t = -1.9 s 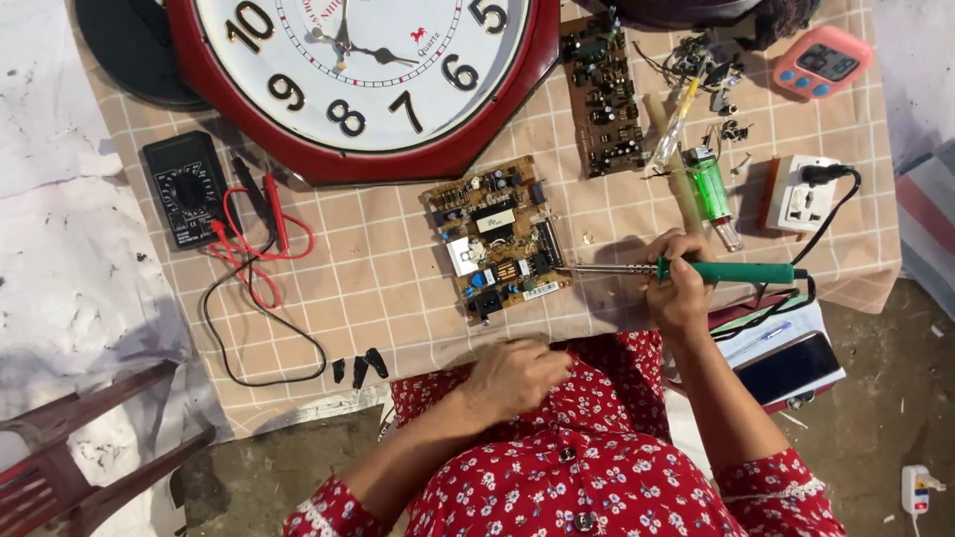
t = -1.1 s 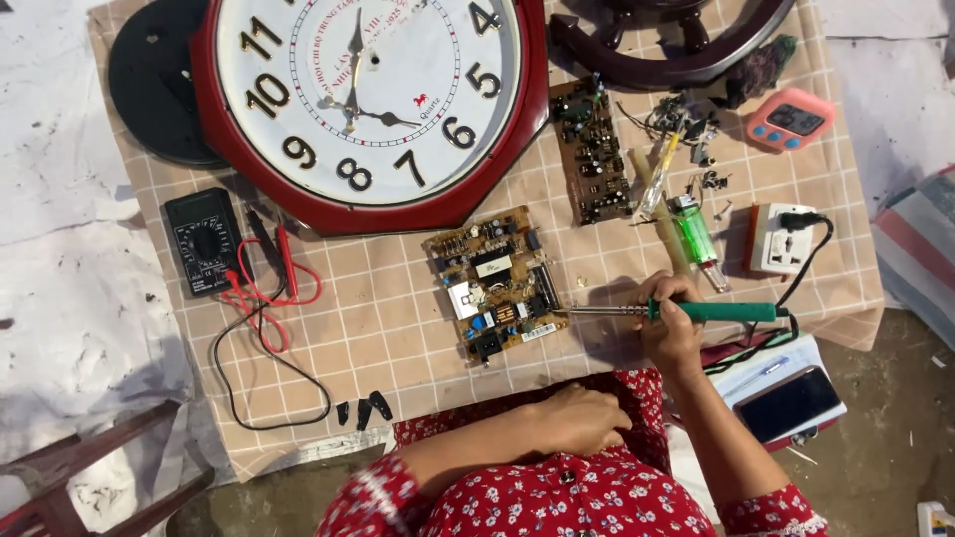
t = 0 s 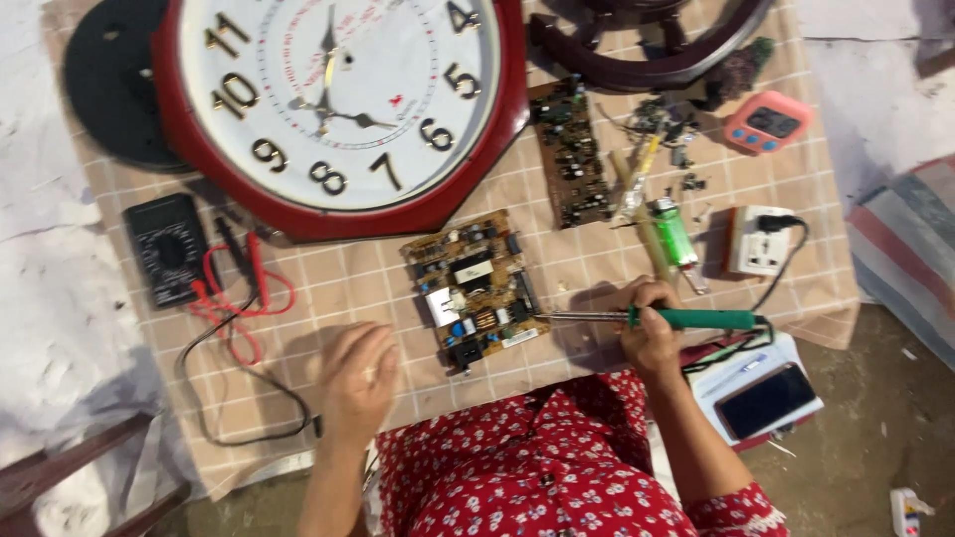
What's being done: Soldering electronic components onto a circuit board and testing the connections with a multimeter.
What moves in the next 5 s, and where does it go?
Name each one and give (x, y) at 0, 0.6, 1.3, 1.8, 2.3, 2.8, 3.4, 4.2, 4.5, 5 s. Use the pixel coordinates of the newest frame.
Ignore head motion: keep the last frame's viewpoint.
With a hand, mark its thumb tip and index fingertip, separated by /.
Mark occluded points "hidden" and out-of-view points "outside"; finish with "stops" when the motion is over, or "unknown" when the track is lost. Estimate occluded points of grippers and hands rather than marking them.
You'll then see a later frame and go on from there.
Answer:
green soldering iron: (651, 318) (726, 312) (726, 312) (726, 312) (676, 334) (682, 393) (612, 399) (553, 258) (555, 256) (557, 251)
left hand: (394, 348)/(393, 330) (426, 347)/(416, 322) (458, 359)/(432, 335) (452, 355)/(429, 331) (449, 367)/(434, 348) (536, 417)/(542, 398) (505, 364)/(521, 367) (462, 354)/(419, 303) (459, 353)/(423, 298) (460, 351)/(424, 296)
right hand: (648, 308)/(640, 305) (685, 369)/(659, 322) (762, 161)/(772, 123) (771, 150)/(782, 124) (626, 349)/(627, 309) (635, 381)/(631, 359) (580, 432)/(559, 372) (598, 266)/(598, 267) (583, 273)/(585, 273) (580, 276)/(583, 274)

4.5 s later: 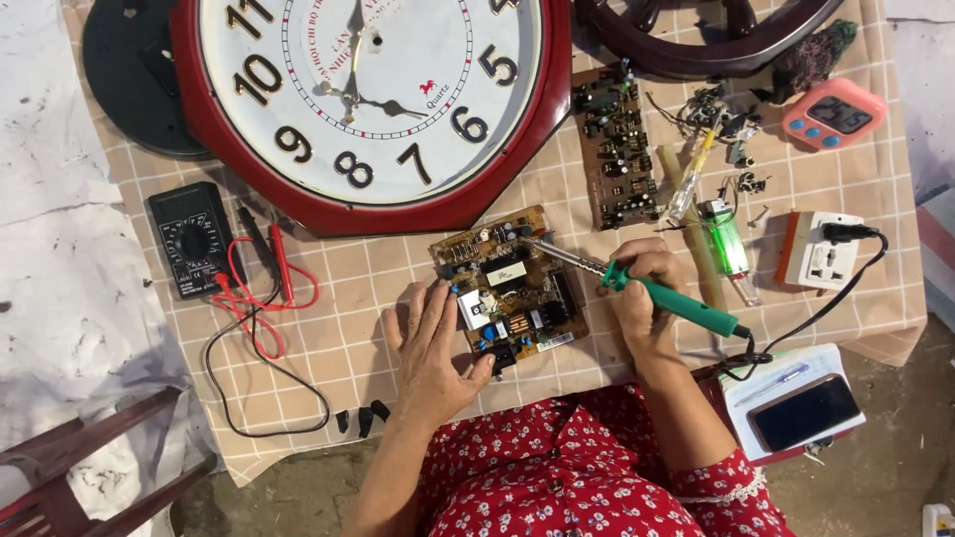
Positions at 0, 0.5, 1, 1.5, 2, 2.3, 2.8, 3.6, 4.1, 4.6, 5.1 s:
green soldering iron: (630, 282) (639, 282) (723, 268) (674, 272) (603, 274) (586, 270) (602, 289) (630, 275) (629, 279) (634, 280) (623, 270)
right hand: (633, 282)/(634, 281) (633, 287)/(634, 283) (626, 276)/(646, 251) (618, 289)/(639, 251) (626, 284)/(631, 270) (626, 284)/(628, 275) (612, 290)/(618, 289) (636, 301)/(644, 301) (637, 301)/(644, 299) (647, 303)/(651, 296) (631, 304)/(641, 277)

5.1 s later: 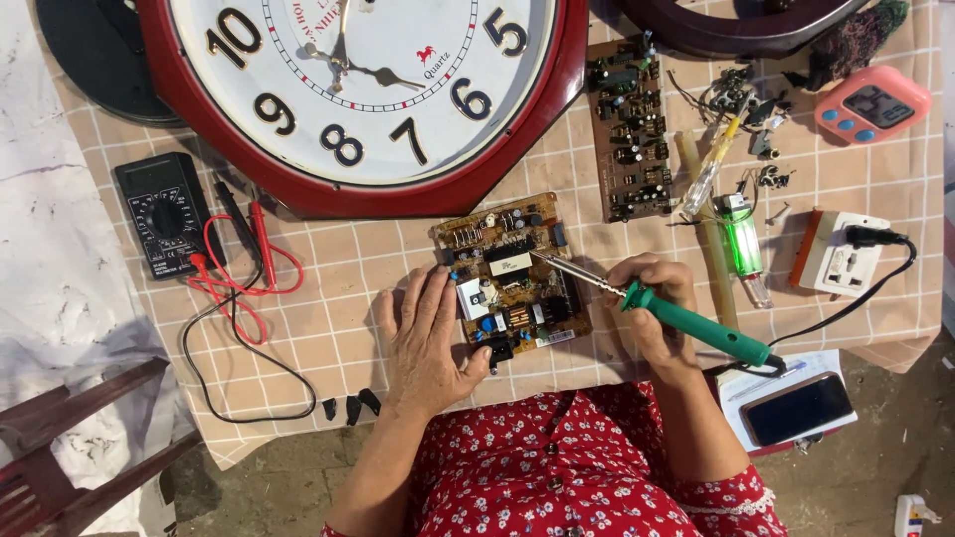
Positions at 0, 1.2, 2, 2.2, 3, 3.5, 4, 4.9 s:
green soldering iron: (649, 301) (655, 292) (670, 301) (670, 304) (663, 302) (663, 306) (662, 303) (721, 339)
left hand: (487, 348)/(457, 281) (491, 348)/(459, 284) (491, 346)/(458, 281) (491, 346)/(458, 280) (494, 348)/(458, 284) (494, 345)/(459, 284) (495, 348)/(457, 283) (500, 374)/(458, 286)
right hand: (640, 311)/(652, 281) (628, 296)/(644, 275) (647, 306)/(657, 292) (648, 307)/(660, 294) (636, 308)/(648, 292) (632, 308)/(643, 293) (635, 309)/(648, 295) (705, 336)/(716, 328)

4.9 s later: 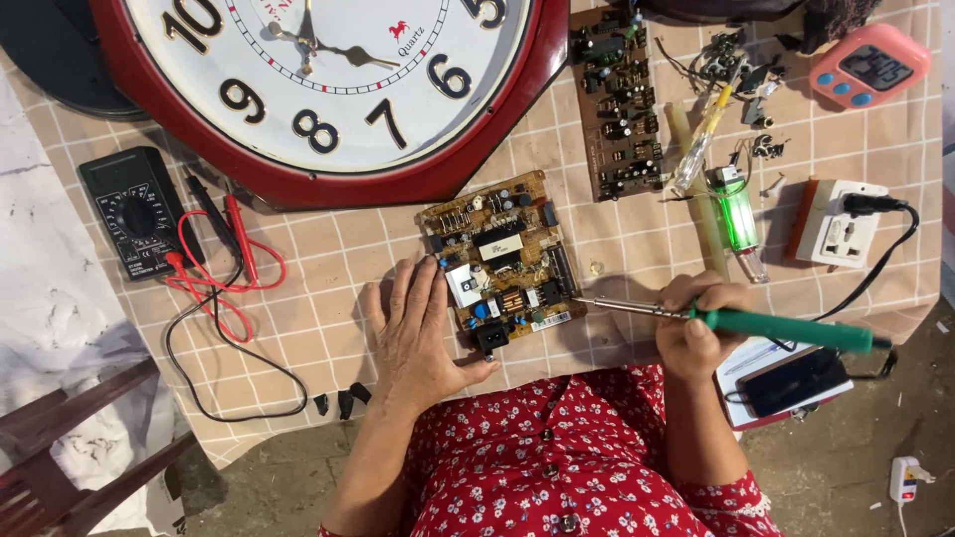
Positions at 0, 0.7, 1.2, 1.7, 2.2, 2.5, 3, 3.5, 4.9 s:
green soldering iron: (716, 318) (699, 336) (700, 347) (672, 359) (667, 347) (671, 335) (665, 336) (665, 333) (635, 369)
right hand: (700, 315)/(711, 307) (673, 333)/(689, 323) (679, 344)/(694, 334) (639, 350)/(657, 344) (636, 341)/(650, 332) (645, 333)/(659, 322) (636, 331)/(654, 319) (638, 334)/(648, 320) (608, 367)/(621, 357)

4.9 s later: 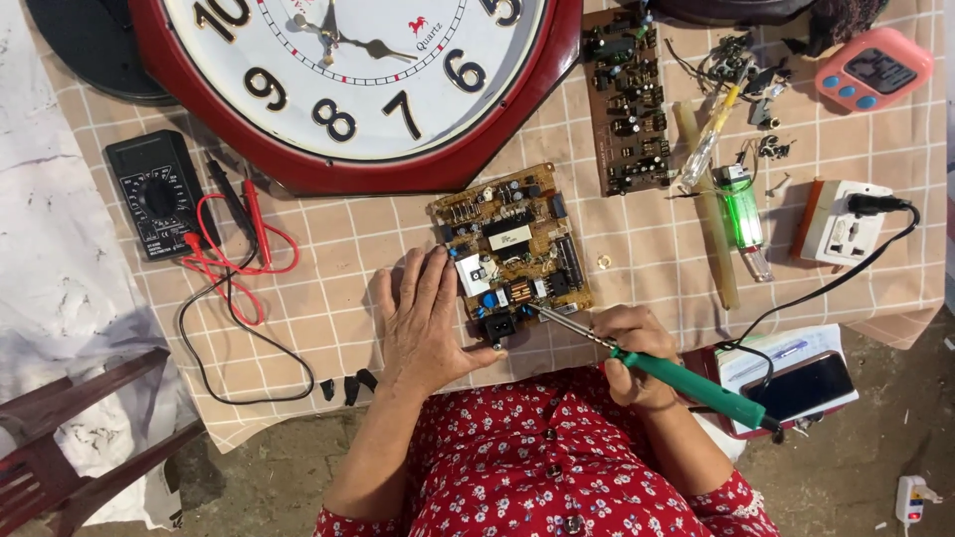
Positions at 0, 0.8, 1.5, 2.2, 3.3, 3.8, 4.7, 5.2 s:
green soldering iron: (639, 361) (642, 347) (624, 317) (621, 312) (745, 191) (738, 169) stops
black multimeter: (160, 195) (160, 195) (160, 195) (160, 195) (160, 195) (160, 195) (160, 195) (238, 247)
red multimeter probe: (257, 221) (257, 221) (257, 221) (257, 221) (257, 221) (257, 221) (360, 361) (621, 322)
black multimeter probe: (231, 197) (231, 197) (231, 197) (231, 197) (231, 197) (231, 197) (336, 341) (575, 300)
left hand: (509, 351)/(456, 264) (507, 352)/(456, 263) (503, 354)/(454, 266) (506, 350)/(454, 266) (500, 365)/(447, 274) (254, 254)/(221, 241) (352, 389)/(333, 400) (222, 287)/(201, 283)
right hand: (611, 358)/(624, 349) (615, 347)/(626, 336) (585, 320)/(594, 309) (581, 306)/(593, 298) (753, 214)/(718, 169) (735, 219)/(697, 172) (459, 363)/(428, 364) (587, 324)/(586, 320)

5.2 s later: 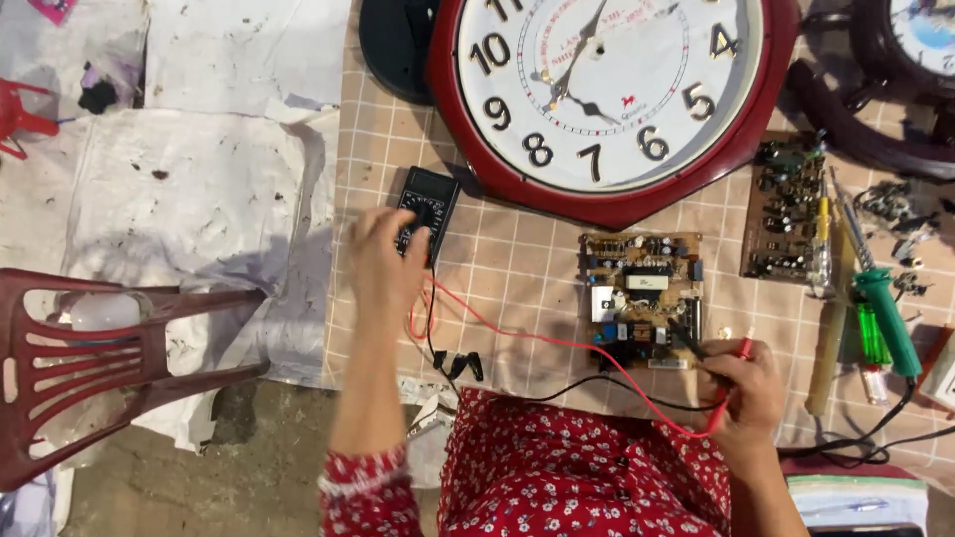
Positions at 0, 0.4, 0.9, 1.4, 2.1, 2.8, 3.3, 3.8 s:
red multimeter probe: (733, 380) (726, 375) (726, 366) (701, 366) (715, 381) (652, 363) (853, 345) (722, 406)
black multimeter probe: (692, 348) (688, 344) (688, 336) (651, 338) (573, 301) hidden hidden (580, 277)
left hand: (426, 233)/(416, 225) (421, 216)/(415, 198) (416, 216)/(422, 207) (645, 357)/(660, 323) (586, 307)/(581, 303) (472, 380)/(477, 372) (71, 436)/(87, 420) (561, 312)/(577, 297)
right hand: (701, 371)/(704, 365) (703, 365)/(704, 361) (707, 349)/(707, 353) (675, 373)/(672, 359) (709, 369)/(698, 357) (661, 358)/(657, 350) (838, 350)/(835, 348) (719, 414)/(711, 405)

